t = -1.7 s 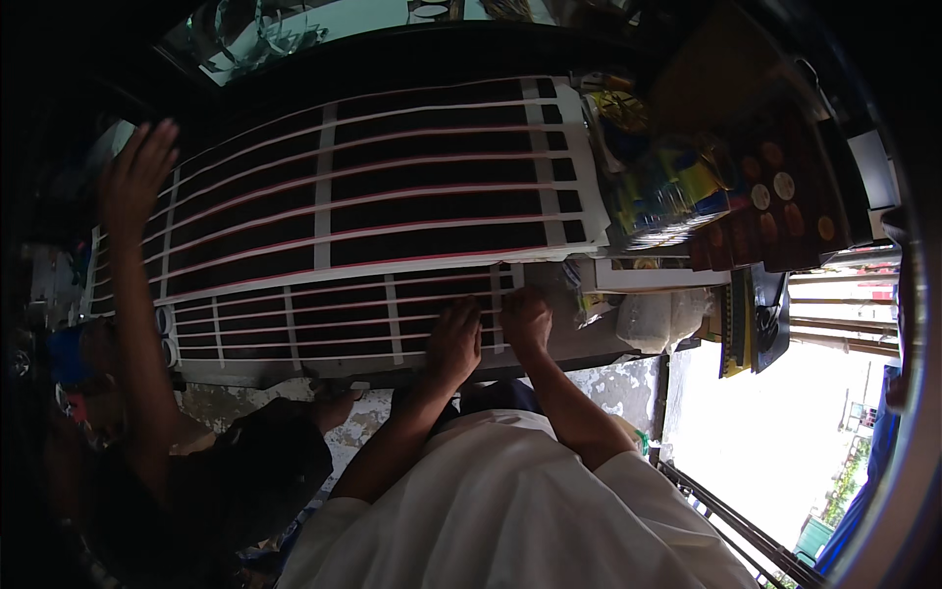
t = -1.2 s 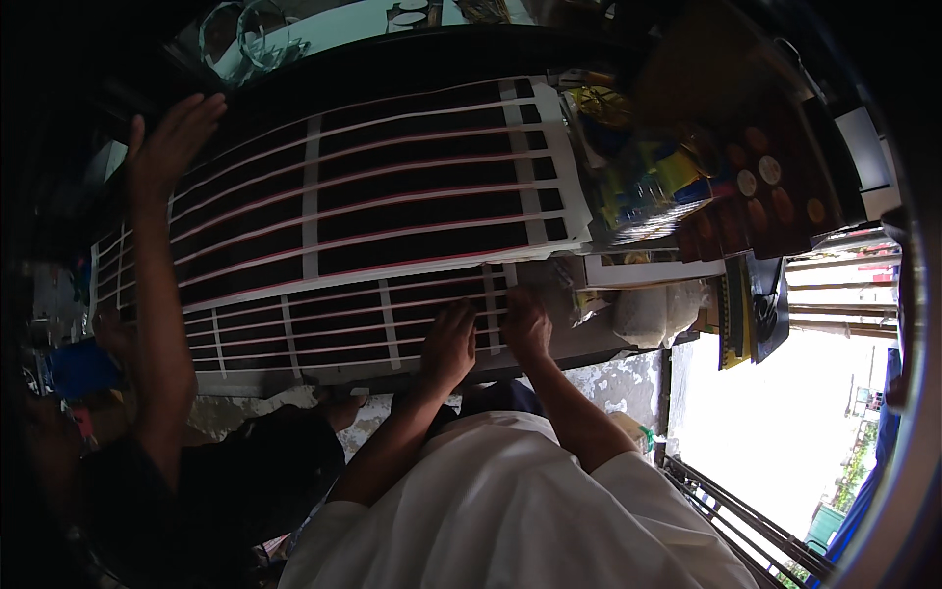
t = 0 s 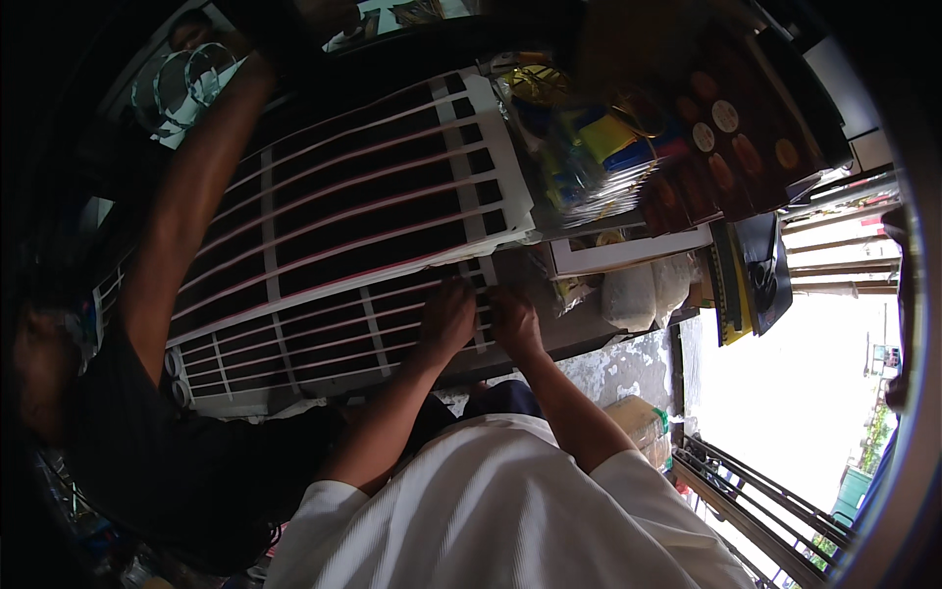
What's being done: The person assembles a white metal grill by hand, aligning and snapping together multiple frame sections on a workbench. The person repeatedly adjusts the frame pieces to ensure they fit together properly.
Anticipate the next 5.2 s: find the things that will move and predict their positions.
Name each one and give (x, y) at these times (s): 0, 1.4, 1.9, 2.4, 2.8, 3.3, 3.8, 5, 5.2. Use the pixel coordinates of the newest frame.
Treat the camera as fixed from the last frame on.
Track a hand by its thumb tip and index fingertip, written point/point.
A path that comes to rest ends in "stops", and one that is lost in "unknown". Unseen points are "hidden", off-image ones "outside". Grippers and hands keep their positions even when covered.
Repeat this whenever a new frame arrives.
left hand: (471, 304)/(469, 294) (379, 324)/(370, 307) (379, 330)/(372, 316) (378, 329)/(372, 315) (378, 333)/(371, 314) (381, 334)/(371, 312) (428, 340)/(408, 308) (454, 339)/(432, 299) unknown
right hand: (500, 306)/(492, 292) (494, 305)/(493, 288) (483, 285)/(484, 271) (482, 280)/(483, 274) stops

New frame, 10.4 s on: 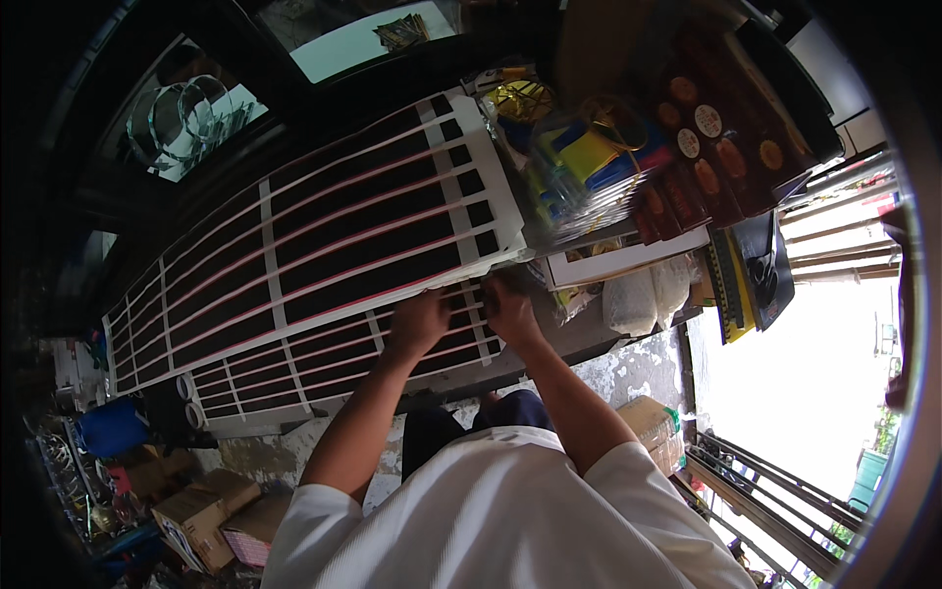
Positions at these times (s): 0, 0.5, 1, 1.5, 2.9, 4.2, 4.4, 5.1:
left hand: (443, 309)/(442, 293) (364, 335)/(358, 317) (368, 337)/(362, 317) (364, 336)/(362, 319) (438, 309)/(435, 289) (461, 276)/(462, 271) (459, 276)/(460, 270) (377, 305)/(370, 295)
right hand: (489, 296)/(486, 284) (482, 279)/(487, 270) (481, 278)/(483, 274) (482, 281)/(487, 270) (486, 286)/(483, 278) (480, 283)/(475, 264) (478, 284)/(472, 265) (478, 280)/(481, 269)

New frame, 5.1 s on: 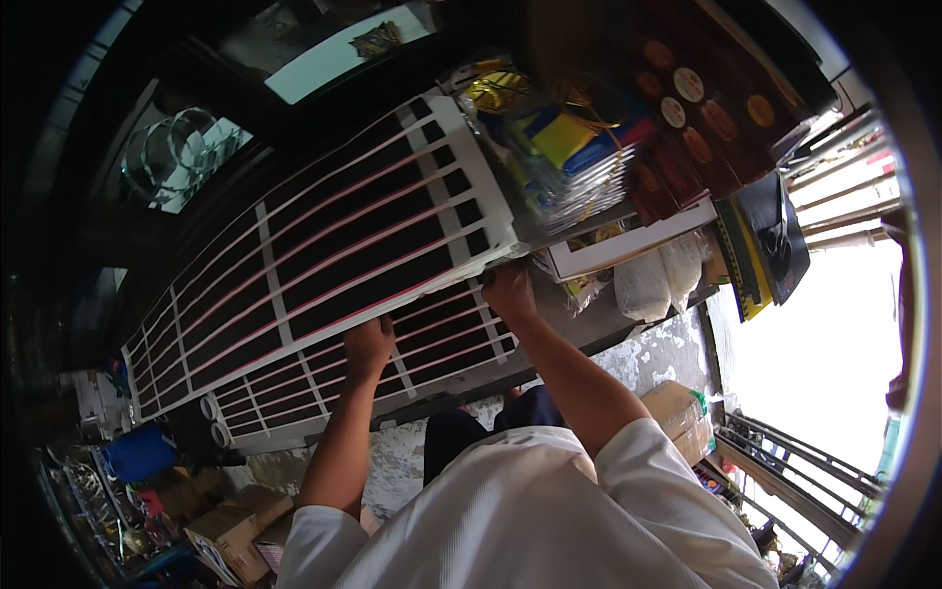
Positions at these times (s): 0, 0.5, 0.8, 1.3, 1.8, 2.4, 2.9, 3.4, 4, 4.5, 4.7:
left hand: (389, 312)/(382, 303) (388, 331)/(385, 328) (388, 335)/(384, 322) (388, 339)/(386, 319) (387, 335)/(385, 317) (392, 336)/(387, 314) (424, 326)/(408, 298) (438, 321)/(421, 291) (451, 318)/(427, 288) (469, 313)/(445, 280) (475, 310)/(452, 279)
right hand: (488, 278)/(490, 267) (470, 261)/(480, 249) (470, 263)/(486, 244) (472, 258)/(487, 237) (476, 256)/(501, 232) (478, 258)/(495, 239) (485, 260)/(490, 250) (492, 268)/(496, 259) (490, 270)/(493, 261) (487, 268)/(488, 259) (484, 268)/(485, 259)

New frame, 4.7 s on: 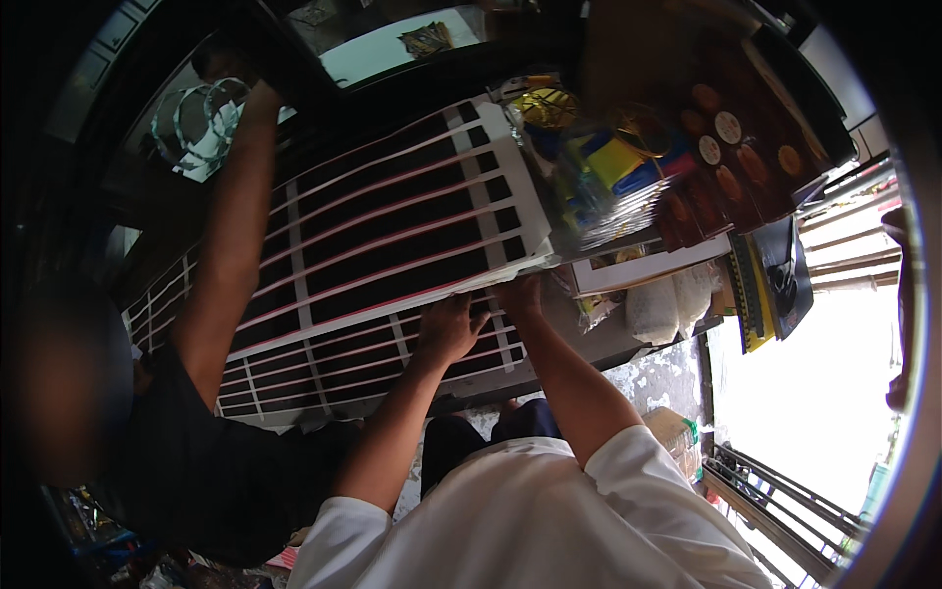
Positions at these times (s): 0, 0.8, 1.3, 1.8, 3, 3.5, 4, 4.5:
white grid panel with black and pink stripes: (355, 367) (354, 361) (315, 364) (311, 361) (355, 352) stops
left hand: (487, 317)/(468, 284) (482, 272)/(478, 254) (480, 263)/(482, 240) (479, 268)/(480, 245) (431, 408)/(414, 380) (436, 401)/(415, 374) stops
right hand: (499, 277)/(500, 268) (489, 282)/(496, 264) (482, 275)/(492, 255) (484, 273)/(490, 259) (515, 304)/(522, 276) (511, 293)/(522, 280) (511, 303)/(526, 303) (514, 334)/(527, 329)

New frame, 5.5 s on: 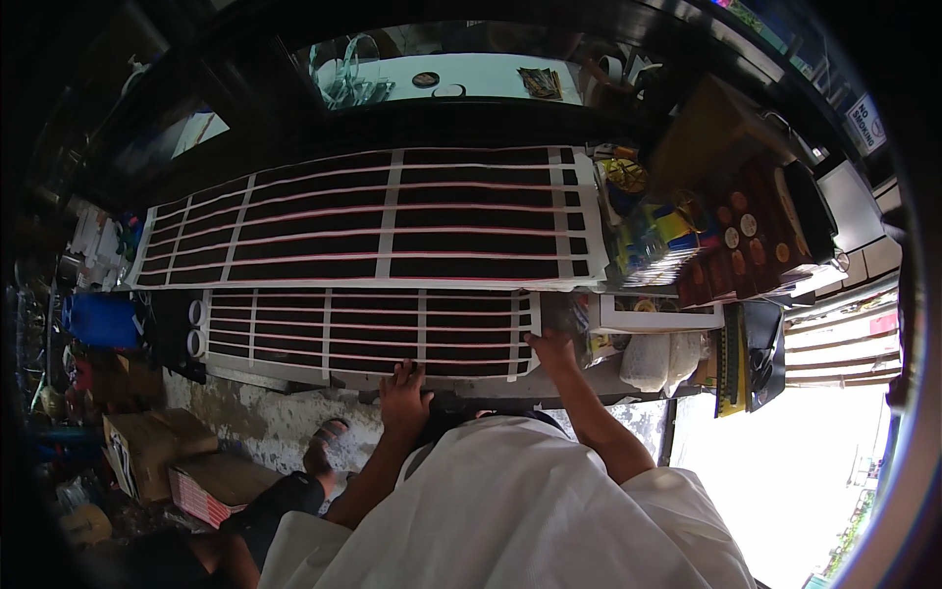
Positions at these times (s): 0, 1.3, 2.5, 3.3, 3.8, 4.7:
left hand: (430, 396)/(420, 364) (431, 397)/(421, 365) (482, 381)/(479, 352) (514, 375)/(515, 362) (512, 377)/(515, 366) (386, 377)/(367, 350)
right hand: (525, 335)/(531, 337) (515, 299)/(521, 279) (518, 364)/(523, 353) (523, 358)/(530, 358) (525, 349)/(528, 352) (533, 354)/(527, 350)

